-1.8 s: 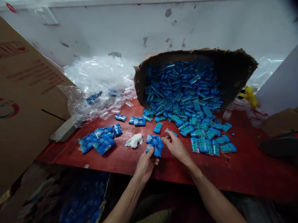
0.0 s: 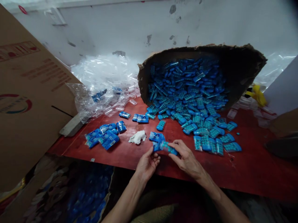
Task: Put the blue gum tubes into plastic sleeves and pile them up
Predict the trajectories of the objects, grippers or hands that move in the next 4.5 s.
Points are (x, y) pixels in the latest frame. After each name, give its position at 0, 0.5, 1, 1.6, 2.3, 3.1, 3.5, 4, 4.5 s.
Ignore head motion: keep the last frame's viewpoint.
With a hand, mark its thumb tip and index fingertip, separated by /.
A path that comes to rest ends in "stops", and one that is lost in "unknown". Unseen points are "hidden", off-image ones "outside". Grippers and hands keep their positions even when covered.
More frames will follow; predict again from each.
blue gum tube: (169, 149) (169, 150) (168, 149) (168, 152) (170, 152) (171, 153) (168, 156) (173, 155) (176, 157)
left hand: (154, 148)/(155, 151) (153, 148)/(155, 150) (152, 148)/(154, 149) (152, 146)/(154, 147) (154, 146)/(154, 147) (157, 148)/(156, 147) (159, 149)/(157, 146) (163, 150)/(162, 149) (166, 152)/(165, 151)
right hand: (172, 154)/(166, 145) (171, 156)/(167, 147) (173, 156)/(167, 148) (172, 157)/(168, 149) (171, 157)/(170, 149) (172, 157)/(172, 149) (173, 160)/(168, 154) (176, 160)/(175, 153) (180, 162)/(178, 155)

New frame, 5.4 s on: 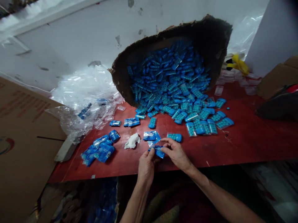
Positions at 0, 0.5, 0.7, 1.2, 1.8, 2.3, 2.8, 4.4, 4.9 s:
blue printed plastic sleeve: (158, 152) (155, 152) (154, 152) (152, 152) (152, 153) (152, 153) (153, 155) hidden hidden
blue gum tube: (175, 137) (170, 137) (170, 137) (164, 154) (165, 154) (163, 156) (163, 160) (173, 152) (173, 150)
left hand: (155, 148)/(157, 149) (149, 150)/(151, 153) (148, 152)/(150, 156) (147, 153)/(150, 155) stops
right hand: (162, 149)/(160, 141) (169, 142)/(166, 133) (173, 141)/(170, 134) (164, 158)/(160, 150) (165, 158)/(162, 149) (164, 161)/(162, 149) (165, 165)/(161, 153) (163, 157)/(165, 145) (168, 153)/(165, 145)

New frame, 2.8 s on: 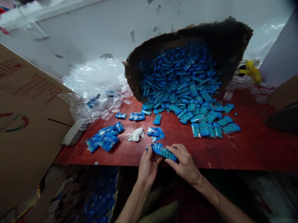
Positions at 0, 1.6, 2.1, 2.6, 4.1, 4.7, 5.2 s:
blue printed plastic sleeve: (157, 149) hidden hidden (159, 141) (155, 150) hidden hidden
blue gum tube: (168, 154) (177, 149) (178, 146) (176, 150) (157, 152) hidden hidden
right hand: (168, 159)/(166, 147) (167, 152)/(169, 141) (171, 149)/(170, 141) (170, 160)/(167, 143) (159, 161)/(157, 146) (132, 141)/(136, 131) (155, 132)/(155, 130)

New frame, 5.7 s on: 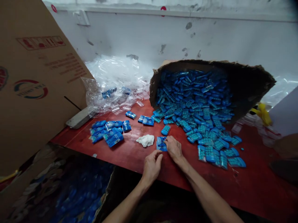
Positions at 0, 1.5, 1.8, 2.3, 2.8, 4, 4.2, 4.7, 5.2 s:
blue printed plastic sleeve: (162, 143) (158, 147) (158, 145) (160, 147) (158, 147) (157, 146) (157, 145) (158, 146) (157, 148)
blue gum tube: (166, 130) (166, 130) (166, 130) (166, 130) (165, 130) (173, 138) (173, 139) (169, 148) (169, 149)
left hand: (161, 156)/(164, 153) (163, 148)/(162, 150) (162, 146)/(162, 148) (163, 145)/(163, 146) (154, 145)/(155, 149) (152, 146)/(155, 152) stops
right hand: (165, 141)/(166, 141) (165, 149)/(164, 147) (165, 146)/(165, 150) (165, 144)/(166, 151) (164, 128)/(168, 128) (176, 139)/(175, 133) (173, 142)/(173, 135) (171, 149)/(168, 143) (170, 153)/(167, 146)

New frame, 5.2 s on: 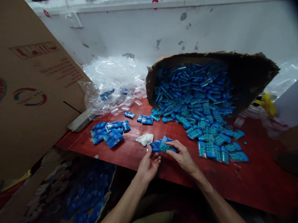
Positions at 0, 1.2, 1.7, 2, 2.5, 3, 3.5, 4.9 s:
blue printed plastic sleeve: (155, 147) (162, 152) (160, 152) (150, 149) (118, 112) stops
blue gum tube: (168, 147) (164, 155) (161, 153) (151, 149) (118, 112) stops
blue printed plastic sleeve: (166, 142) (166, 142) (166, 142) (166, 142) (159, 145) (162, 144) (163, 144) (159, 144)
left hand: (151, 146)/(155, 151) (162, 155)/(164, 150) (162, 153)/(166, 155) (150, 148)/(154, 149) (149, 144)/(143, 134) (153, 144)/(151, 137) (163, 148)/(159, 144) (164, 144)/(163, 147)
right hand: (168, 151)/(165, 144) (169, 162)/(163, 142) (166, 158)/(162, 146) (165, 156)/(162, 147) (160, 141)/(159, 136) (168, 141)/(167, 141) (172, 139)/(171, 142) (167, 137)/(166, 141)

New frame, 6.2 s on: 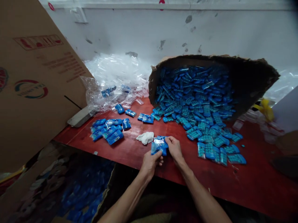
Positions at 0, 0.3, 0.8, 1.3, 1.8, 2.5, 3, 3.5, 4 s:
blue printed plastic sleeve: (159, 147) (155, 150) (160, 149) (160, 151) (164, 155) (166, 157) (165, 156) (163, 158) (160, 157)
blue gum tube: (201, 150) (201, 150) (201, 150) (201, 150) (201, 150) (190, 147) (182, 155) (178, 156) (178, 159)
left hand: (162, 151)/(160, 154) (158, 151)/(157, 155) (165, 149)/(164, 151) (164, 151)/(164, 152) (166, 155)/(167, 155) (162, 155)/(164, 162) (162, 154)/(165, 161) (161, 156)/(163, 161) (160, 156)/(161, 161)
right hand: (166, 137)/(164, 143) (171, 141)/(173, 135) (165, 146)/(165, 151) (165, 148)/(166, 153) (169, 152)/(170, 157) (188, 151)/(190, 141) (185, 153)/(183, 141) (182, 154)/(183, 146) (181, 159)/(185, 154)

